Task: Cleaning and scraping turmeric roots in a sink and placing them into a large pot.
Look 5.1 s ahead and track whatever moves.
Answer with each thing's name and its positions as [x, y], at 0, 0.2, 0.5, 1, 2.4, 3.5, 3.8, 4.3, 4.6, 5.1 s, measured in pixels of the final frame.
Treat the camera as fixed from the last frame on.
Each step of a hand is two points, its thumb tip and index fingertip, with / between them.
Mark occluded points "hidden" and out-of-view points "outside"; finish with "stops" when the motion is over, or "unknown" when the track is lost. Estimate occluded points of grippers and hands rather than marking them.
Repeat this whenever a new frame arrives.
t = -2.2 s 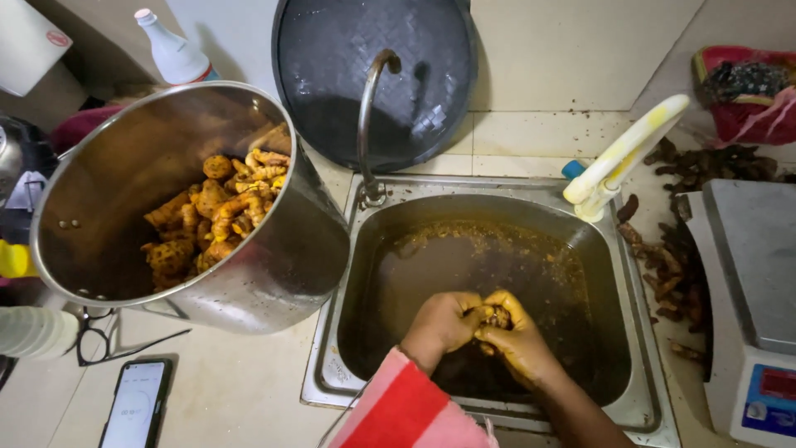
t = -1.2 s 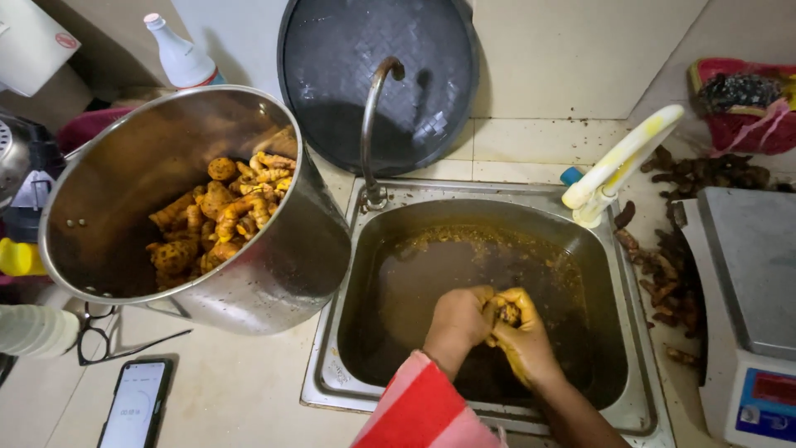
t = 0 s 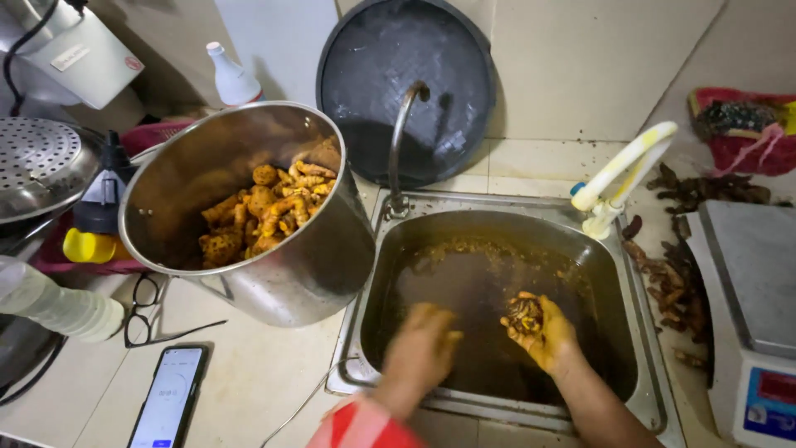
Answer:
knobby turmeric root: [525, 315] [527, 318] [532, 318] [529, 320] [497, 315] [510, 318] [514, 320] [510, 328] [507, 333] [509, 325]
left hand: [454, 335]/[452, 322] [483, 331]/[471, 306] [467, 354]/[468, 316] [499, 308]/[490, 295] [468, 273]/[445, 274] [510, 296]/[503, 293] [437, 318]/[431, 298] [523, 325]/[517, 296] [504, 301]/[500, 281] [455, 319]/[446, 306]
right hand: [541, 297]/[522, 295] [537, 297]/[525, 306] [542, 297]/[526, 306] [540, 293]/[522, 308] [508, 301]/[510, 296] [508, 305]/[496, 307] [527, 293]/[511, 301] [516, 297]/[500, 305] [518, 303]/[508, 309] [523, 300]/[501, 314]

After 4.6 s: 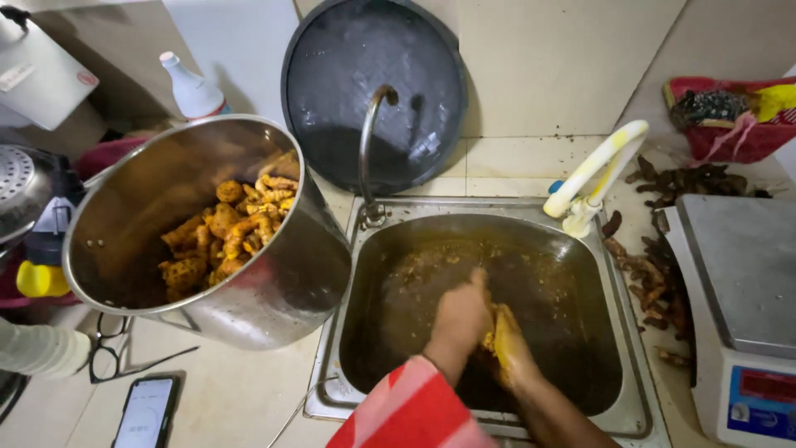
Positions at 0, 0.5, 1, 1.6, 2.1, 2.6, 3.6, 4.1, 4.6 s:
knobby turmeric root: [490, 339] [492, 329] [488, 329] [484, 329] [491, 322] [490, 322] [489, 323] hidden hidden
steel wool scrubber: hidden hidden hidden hidden [456, 302] hidden hidden [492, 300] [496, 314]
left hand: [484, 306]/[479, 286] [437, 327]/[429, 313] [502, 301]/[490, 283] [474, 284]/[456, 251] [466, 309]/[461, 292] [498, 288]/[483, 285] [445, 330]/[417, 309] [498, 302]/[480, 291] [511, 317]/[486, 306]

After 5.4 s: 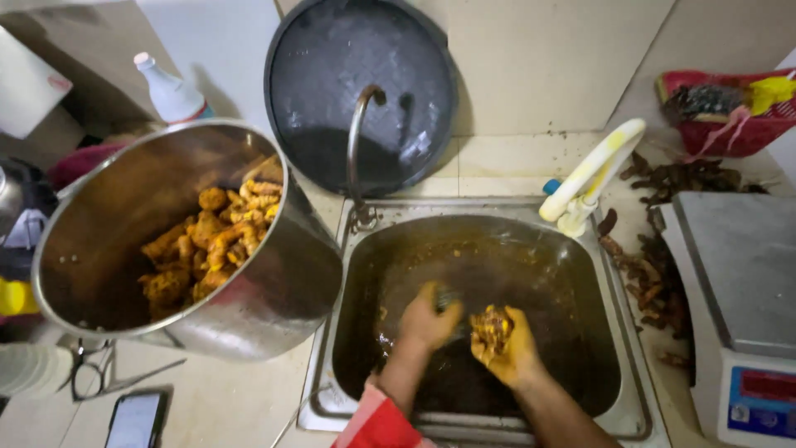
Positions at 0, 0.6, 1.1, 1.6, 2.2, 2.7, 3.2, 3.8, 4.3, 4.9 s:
steel wool scrubber: [446, 305] [490, 289] [495, 309] [501, 330] [501, 330] [502, 331] [499, 327] [495, 322] hidden hidden
left hand: [457, 305]/[447, 294] [502, 288]/[481, 286] [435, 296]/[404, 276] [515, 347]/[489, 303] [404, 315]/[406, 295] [508, 337]/[491, 321] [435, 304]/[412, 284] [511, 322]/[488, 307] [424, 317]/[402, 295] [507, 326]/[491, 311]

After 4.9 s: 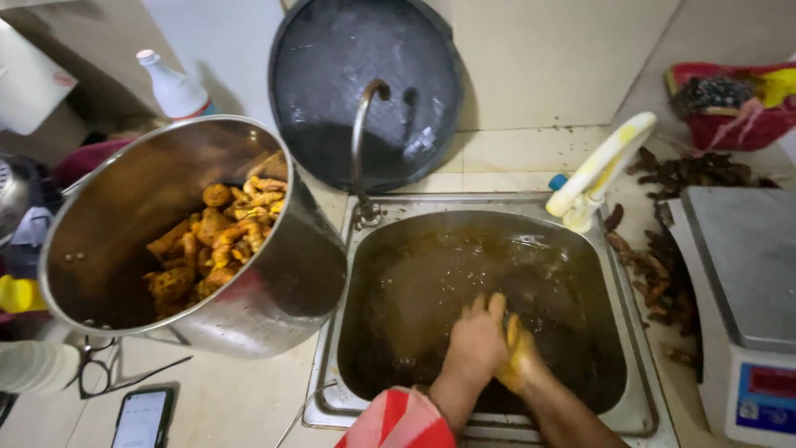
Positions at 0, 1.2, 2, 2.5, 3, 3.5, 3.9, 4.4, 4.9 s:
steel wool scrubber: hidden hidden [509, 322] [495, 303] [488, 301] [480, 299] [474, 300] [467, 300] [464, 304]
left hand: [515, 319]/[499, 304] [511, 296]/[496, 294] [520, 333]/[497, 304] [512, 304]/[491, 292] [452, 279]/[434, 258] [489, 308]/[485, 285] [488, 288]/[472, 280] [476, 304]/[476, 285] [458, 287]/[438, 272]
right hand: [507, 307]/[489, 313] [507, 305]/[499, 309] [515, 298]/[484, 305] [512, 296]/[487, 301] [512, 308]/[490, 300] [517, 303]/[506, 297] [508, 304]/[508, 301] [513, 309]/[507, 297] [519, 305]/[518, 300]

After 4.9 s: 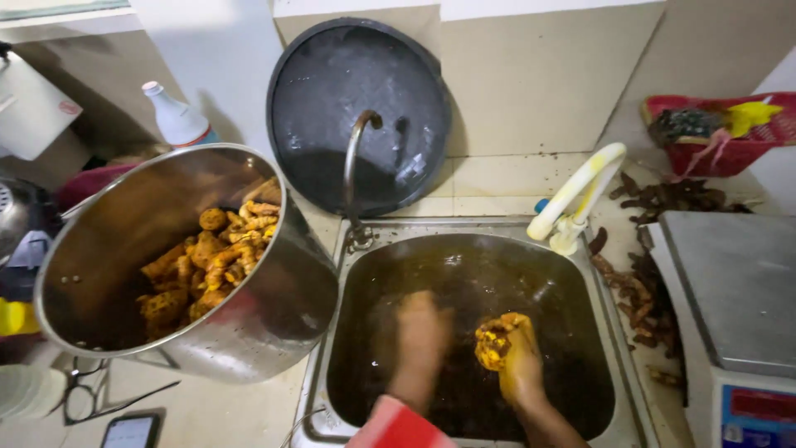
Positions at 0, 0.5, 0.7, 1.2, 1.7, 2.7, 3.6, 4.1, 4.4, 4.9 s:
knobby turmeric root: [495, 342] [485, 343] [488, 343] [495, 343] [499, 335] [500, 346] [497, 341] [510, 355] [500, 353] [503, 348]
steel wool scrubber: [453, 327] [451, 331] [497, 347] [474, 339] [452, 333] [488, 331] [496, 339] [500, 343] [489, 336] [471, 325]
left hand: [448, 311]/[428, 296] [457, 325]/[454, 318] [511, 353]/[485, 332] [466, 322]/[457, 312] [464, 324]/[450, 315] [486, 347]/[477, 318] [421, 350]/[420, 328] [498, 360]/[494, 336] [459, 323]/[465, 314] [482, 338]/[472, 310]
right hand: [507, 327]/[506, 323] [490, 326]/[480, 321] [499, 336]/[487, 336] [507, 320]/[491, 326] [524, 314]/[509, 322] [504, 327]/[491, 325] [504, 329]/[493, 321] [505, 326]/[497, 329] [504, 330]/[496, 331] [508, 324]/[501, 326]

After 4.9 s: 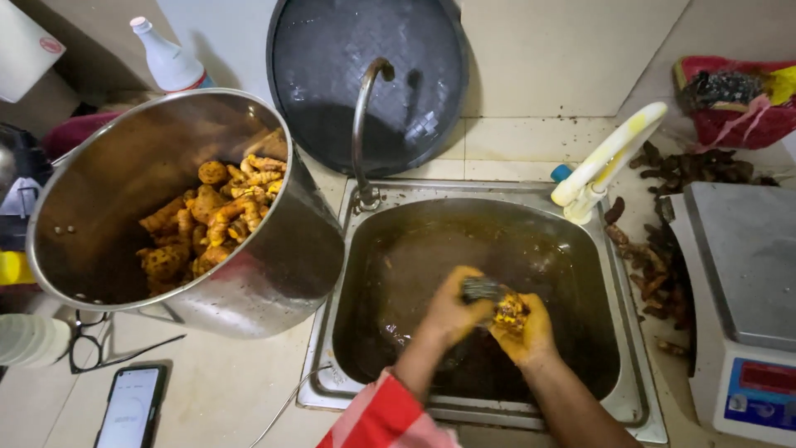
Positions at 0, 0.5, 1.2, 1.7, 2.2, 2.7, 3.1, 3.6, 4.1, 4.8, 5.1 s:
steel wool scrubber: [479, 291] hidden hidden [465, 296] [506, 307] [459, 298] [461, 293] [464, 286] [468, 279] [496, 268] [514, 277]
left hand: [490, 304]/[481, 277] [463, 315]/[474, 309] [502, 319]/[505, 320] [472, 303]/[469, 292] [506, 327]/[511, 301] [468, 307]/[458, 288] [508, 279]/[492, 279] [477, 273]/[471, 256] [472, 286]/[460, 276] [490, 269]/[484, 263] [520, 285]/[502, 276]
right hand: [515, 292]/[508, 293] [525, 295]/[516, 294] [518, 303]/[511, 300] [534, 288]/[521, 290] [524, 287]/[516, 293] [531, 291]/[513, 288] [506, 285]/[495, 294] [517, 288]/[505, 296] [513, 295]/[506, 296] [506, 291]/[499, 302] [513, 294]/[504, 299]

